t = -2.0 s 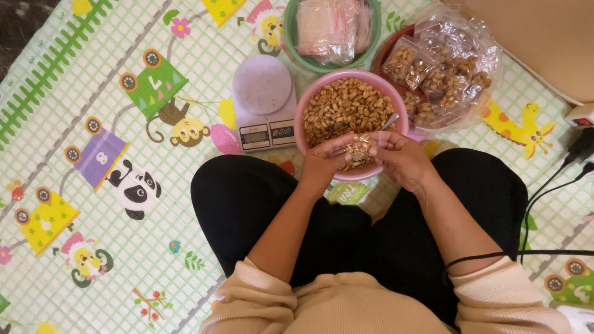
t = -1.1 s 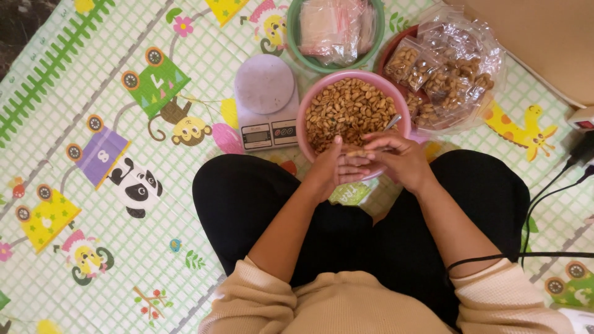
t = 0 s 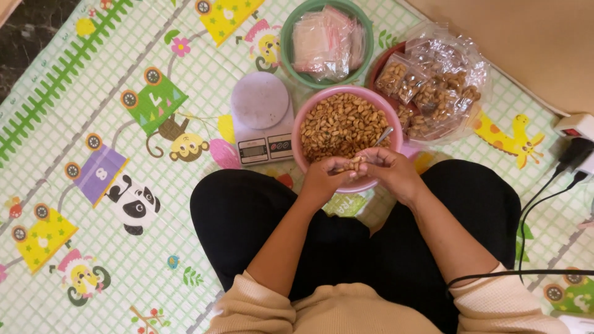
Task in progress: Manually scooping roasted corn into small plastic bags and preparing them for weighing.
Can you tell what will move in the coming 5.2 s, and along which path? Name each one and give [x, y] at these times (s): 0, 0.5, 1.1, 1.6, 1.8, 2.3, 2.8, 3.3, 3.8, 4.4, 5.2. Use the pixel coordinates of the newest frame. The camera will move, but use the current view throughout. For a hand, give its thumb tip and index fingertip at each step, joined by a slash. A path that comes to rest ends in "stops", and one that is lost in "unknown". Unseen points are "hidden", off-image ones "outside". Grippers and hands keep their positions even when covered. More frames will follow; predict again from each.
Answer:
small plastic bag full of roasted corn: [353, 165] [357, 165] [360, 155] [365, 153] [368, 154] [420, 87] [412, 82] [408, 85] stops
left hand: [359, 175]/[353, 162] [358, 178]/[353, 168] [357, 170]/[354, 165] [352, 165]/[347, 160] [353, 165]/[348, 161] [339, 151]/[339, 145] [341, 154]/[340, 148] [341, 156]/[341, 150] [341, 154]/[341, 148] [338, 154]/[340, 148] [347, 159]/[348, 150]
right hand: [358, 168]/[358, 154] [363, 161]/[366, 147] [354, 162]/[355, 154] [355, 166]/[358, 146] [358, 166]/[361, 146] [428, 83]/[433, 79] [405, 86]/[418, 79] [412, 81]/[419, 67] [401, 94]/[410, 76] [403, 137]/[397, 131] [402, 146]/[397, 141]

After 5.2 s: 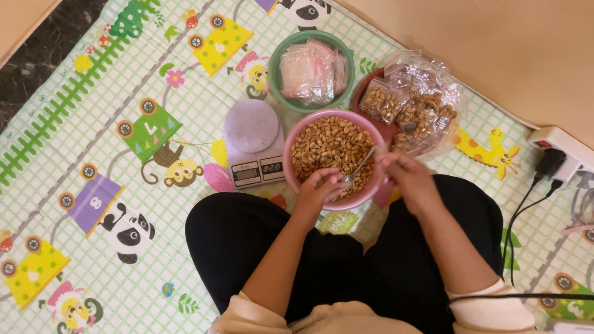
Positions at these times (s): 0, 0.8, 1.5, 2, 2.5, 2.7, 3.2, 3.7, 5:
small plastic bag with a few kernels: [379, 167] [349, 183] [346, 192] [344, 192] [244, 128] [246, 126] stops
left hand: [337, 179]/[337, 170] [340, 182]/[339, 172] [345, 188]/[343, 183] [340, 187]/[341, 181] [239, 140]/[241, 137] [226, 131]/[229, 128] [229, 123]/[232, 124] [202, 132]/[204, 127] [231, 136]/[228, 141]
right hand: [387, 163]/[382, 159] [357, 180]/[357, 179] [346, 198]/[349, 193] [344, 196]/[347, 192] [343, 195]/[339, 185] [344, 195]/[339, 186] [343, 197]/[340, 188] stops

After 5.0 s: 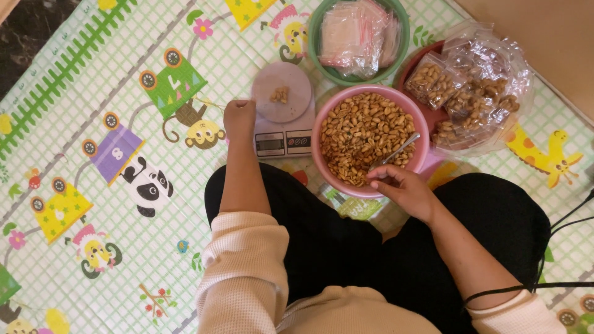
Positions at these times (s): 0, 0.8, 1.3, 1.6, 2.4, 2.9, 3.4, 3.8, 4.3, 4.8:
small plastic bag with a few kernels: [278, 96] [278, 96] [287, 115] [366, 183] [371, 181] [370, 178] [373, 178] [372, 175] [376, 182] [375, 180]
left hand: [256, 102]/[252, 107] [258, 105]/[253, 106] [295, 116]/[296, 116] [360, 180]/[361, 173] [373, 179]/[368, 170] [368, 177]/[366, 173] [370, 173]/[369, 175] [378, 188]/[377, 153] [379, 181]/[384, 162] [384, 191]/[385, 169]
right hand: [369, 186]/[368, 176] [370, 185]/[368, 176] [379, 176]/[375, 167] [376, 180]/[372, 172] [370, 185]/[371, 178] [368, 180]/[372, 175] [378, 178]/[375, 174] [374, 174]/[375, 168] [376, 181]/[376, 173] [389, 182]/[388, 172]

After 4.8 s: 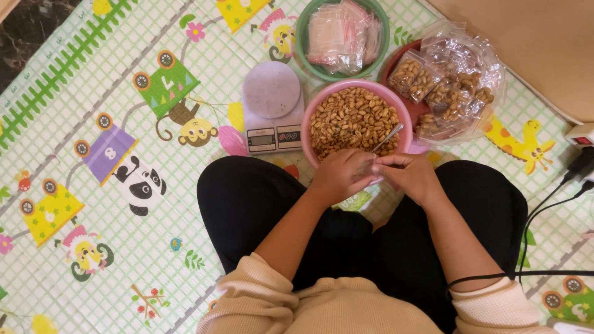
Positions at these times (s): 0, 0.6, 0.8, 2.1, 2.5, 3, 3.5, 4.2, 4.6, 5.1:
small plastic bag with a few kernels: [366, 169] [330, 128] [330, 129] [320, 124] [321, 124] [322, 124] [322, 125] [328, 135] [342, 147] [345, 149]
metal spoon: [387, 138] [376, 149] [375, 149] [399, 136] [389, 136] [386, 137] [382, 135] [380, 132] [387, 129] [367, 137]
left hand: [375, 177]/[374, 156] [338, 134]/[337, 124] [337, 135]/[336, 122] [326, 126]/[325, 118] [326, 127]/[325, 117] [327, 128]/[326, 118] [327, 128]/[326, 118] [328, 128]/[333, 121] [346, 144]/[354, 137] [341, 143]/[352, 134]
right hand: [379, 170]/[378, 160] [400, 135]/[392, 125] [399, 136]/[395, 128] [426, 116]/[418, 127] [412, 121]/[409, 131] [396, 127]/[397, 133] [405, 128]/[396, 131] [414, 123]/[407, 128] [436, 122]/[422, 125] [392, 151]/[390, 146]

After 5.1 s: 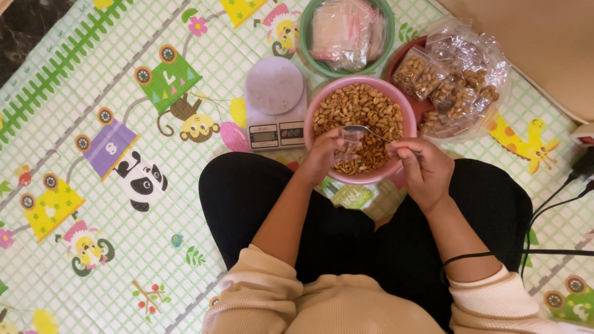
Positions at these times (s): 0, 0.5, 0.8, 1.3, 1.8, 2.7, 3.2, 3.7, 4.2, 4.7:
small plastic bag with a few kernels: [348, 147] [339, 140] [335, 138] [273, 85] stops
metal spoon: [371, 134] [406, 121] [402, 122] [397, 121] [395, 122] [393, 123] [392, 124] [376, 144] [359, 142] [356, 145]
left hand: [344, 140]/[356, 131] [323, 132]/[349, 124] [338, 137]/[341, 131] [260, 78]/[265, 77] [261, 78]/[261, 79] [234, 75]/[234, 73] [237, 77]/[237, 78] [255, 85]/[248, 87] stops
right hand: [397, 148]/[395, 143] [457, 134]/[443, 132] [447, 127]/[436, 127] [439, 123]/[428, 123] [434, 122]/[424, 124] [433, 123]/[423, 124] [432, 123]/[423, 123] [403, 132]/[397, 136] [374, 144]/[371, 141] [373, 146]/[369, 146]

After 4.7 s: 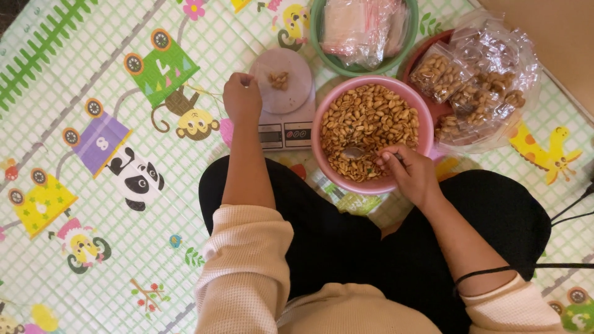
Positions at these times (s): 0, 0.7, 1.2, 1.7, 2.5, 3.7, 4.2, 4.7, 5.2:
small plastic bag with a few kernels: [277, 81] [322, 127] [336, 155] [335, 154] [341, 139] [353, 151] [286, 98] [276, 84] [275, 86]
metal spoon: [365, 153] [362, 157] [360, 159] [367, 151] [391, 137] [378, 146] [409, 130] [404, 129] [403, 130]
left hand: [256, 82]/[252, 83] [315, 120]/[317, 122] [329, 152]/[331, 148] [331, 149]/[332, 148] [320, 127]/[324, 129] [371, 167]/[367, 146] [282, 96]/[291, 91] [263, 75]/[261, 73] [230, 67]/[224, 65]
right hand: [383, 155]/[378, 155] [382, 155]/[377, 153] [377, 157]/[371, 156] [399, 151]/[391, 145] [429, 141]/[418, 138] [428, 157]/[416, 156] [455, 139]/[443, 136] [450, 136]/[439, 133] [446, 136]/[438, 134]

